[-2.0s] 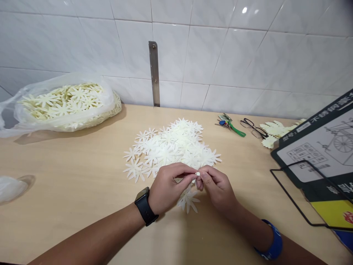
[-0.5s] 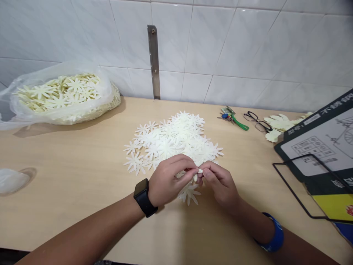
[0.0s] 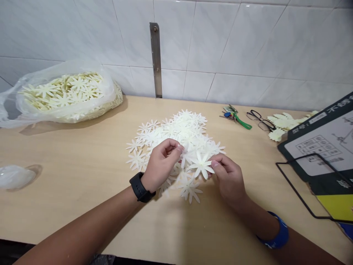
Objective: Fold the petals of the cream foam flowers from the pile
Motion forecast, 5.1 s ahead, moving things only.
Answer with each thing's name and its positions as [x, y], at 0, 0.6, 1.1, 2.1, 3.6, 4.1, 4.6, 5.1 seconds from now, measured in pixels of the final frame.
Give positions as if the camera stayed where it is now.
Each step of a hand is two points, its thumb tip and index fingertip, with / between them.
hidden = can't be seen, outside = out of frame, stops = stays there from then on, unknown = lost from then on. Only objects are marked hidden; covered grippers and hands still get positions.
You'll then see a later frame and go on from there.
stack of cream flower cutouts: [201, 165] [204, 163] [202, 164] [196, 153] [197, 149] [193, 151] [187, 153] [188, 152]
thin cream flower cutout: [186, 155] [170, 140] hidden hidden hidden hidden hidden hidden
thin cream flower cutout: hidden hidden hidden hidden hidden hidden [185, 137] [158, 125]
left hand: [183, 148]/[183, 152] [163, 135]/[166, 135] [150, 131]/[151, 140] [180, 134]/[187, 132] [193, 153]/[196, 145] [190, 148]/[192, 149] [179, 135]/[179, 136] [161, 125]/[163, 123]
right hand: [211, 163]/[211, 172] [212, 160]/[213, 169] [211, 160]/[212, 170] [207, 151]/[205, 161] [205, 148]/[200, 154] [200, 149]/[198, 152] [190, 151]/[192, 148] [187, 153]/[189, 150]

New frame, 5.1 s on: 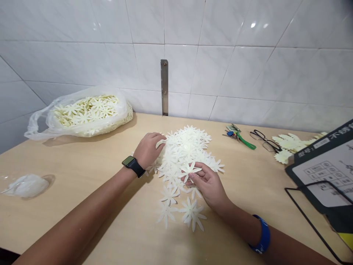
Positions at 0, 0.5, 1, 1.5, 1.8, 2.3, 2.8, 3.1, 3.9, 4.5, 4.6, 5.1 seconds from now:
stack of cream flower cutouts: [190, 172] [195, 174] [193, 173] [193, 174] [193, 175] [192, 178] [193, 179] [189, 183] [188, 186] [188, 182] stops
left hand: [166, 143]/[168, 140] [190, 176]/[198, 170] [189, 172]/[191, 175] [190, 176]/[195, 171] [186, 174]/[193, 173] [184, 175]/[195, 177] [188, 178]/[193, 179] [191, 175]/[188, 181] [192, 179]/[186, 178] [188, 176]/[188, 179] stops
right hand: [189, 173]/[191, 169] [191, 172]/[190, 173] [192, 171]/[191, 176] [192, 173]/[191, 176] [191, 176]/[189, 177] [191, 178]/[187, 179] [190, 181]/[186, 181] [190, 184]/[184, 183] [190, 186]/[184, 186] [192, 183]/[187, 172] [192, 183]/[188, 171] [191, 181]/[187, 176]

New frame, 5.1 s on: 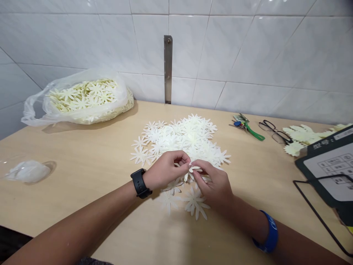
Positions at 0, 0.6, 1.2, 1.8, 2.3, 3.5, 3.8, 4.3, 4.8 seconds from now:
stack of cream flower cutouts: [191, 172] [193, 172] [194, 167] [190, 163] [193, 163] [187, 155] [188, 154] [187, 160] [186, 166]
left hand: [193, 166]/[191, 169] [178, 144]/[176, 145] [180, 142]/[182, 149] [189, 158]/[185, 160] [189, 161]/[192, 161] [188, 161]/[193, 162] [186, 160]/[193, 159] [190, 159]/[193, 159] [191, 162]/[194, 162]
right hand: [195, 171]/[191, 166] [202, 171]/[196, 171] [204, 171]/[194, 167] [195, 165]/[194, 155] [193, 162]/[195, 164] [193, 163]/[191, 153] [193, 164]/[191, 152] [195, 163]/[194, 157] [194, 162]/[194, 163]

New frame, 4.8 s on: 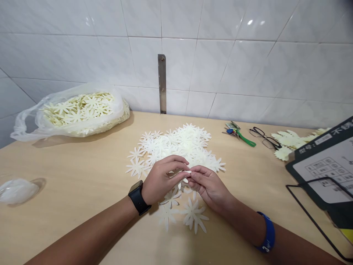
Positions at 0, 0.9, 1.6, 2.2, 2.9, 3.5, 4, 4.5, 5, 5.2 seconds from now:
stack of cream flower cutouts: [183, 177] [182, 180] [183, 181] [183, 180] [191, 177] [189, 166] [189, 169] [188, 168] [190, 178] [190, 178]
left hand: [188, 172]/[190, 172] [188, 177]/[193, 176] [189, 176]/[194, 176] [189, 176]/[194, 175] [188, 175]/[195, 172] [171, 153]/[169, 154] [168, 149]/[163, 160] [175, 160]/[178, 153] [190, 175]/[195, 176] [190, 174]/[195, 176]
right hand: [190, 173]/[190, 173] [191, 175]/[190, 177] [193, 175]/[191, 179] [192, 175]/[189, 177] [193, 172]/[193, 174] [202, 165]/[199, 168] [201, 167]/[199, 169] [199, 166]/[198, 170] [195, 172]/[193, 179] [194, 171]/[193, 178]

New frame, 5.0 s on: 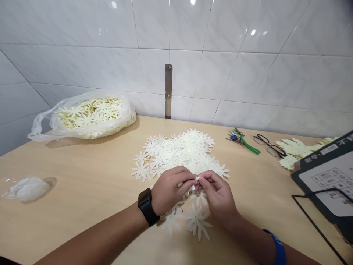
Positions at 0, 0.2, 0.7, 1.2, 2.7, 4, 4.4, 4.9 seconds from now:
left hand: [195, 180]/[199, 181] [195, 179]/[199, 181] [194, 180]/[198, 183] [183, 163]/[184, 167] [195, 182]/[201, 185] [195, 178]/[197, 176] [197, 182]/[201, 185] [198, 181]/[201, 185]

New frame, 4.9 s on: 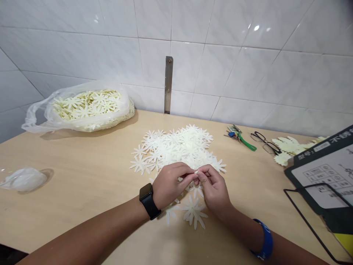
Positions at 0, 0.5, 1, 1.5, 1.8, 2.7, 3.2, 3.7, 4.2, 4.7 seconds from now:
thin cream flower cutout: hidden hidden [173, 151] [164, 145] [170, 155] [155, 142] hidden hidden hidden hidden
left hand: [196, 174]/[198, 178] [192, 172]/[197, 176] [169, 146]/[168, 148] [162, 143]/[163, 142] [166, 153]/[170, 155] [152, 136]/[154, 136] [182, 160]/[184, 162] [195, 176]/[199, 181] stops
right hand: [199, 171]/[197, 178] [198, 170]/[197, 176] [203, 167]/[201, 172] [202, 168]/[200, 172] [201, 168]/[199, 172] [202, 168]/[199, 173] [201, 169]/[199, 173] [199, 171]/[198, 179] stops

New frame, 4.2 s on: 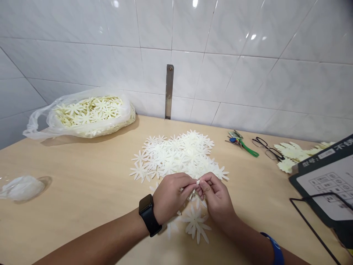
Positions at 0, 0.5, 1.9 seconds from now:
left hand: [196, 185]/[200, 190] [196, 185]/[200, 190] [159, 149]/[162, 147]

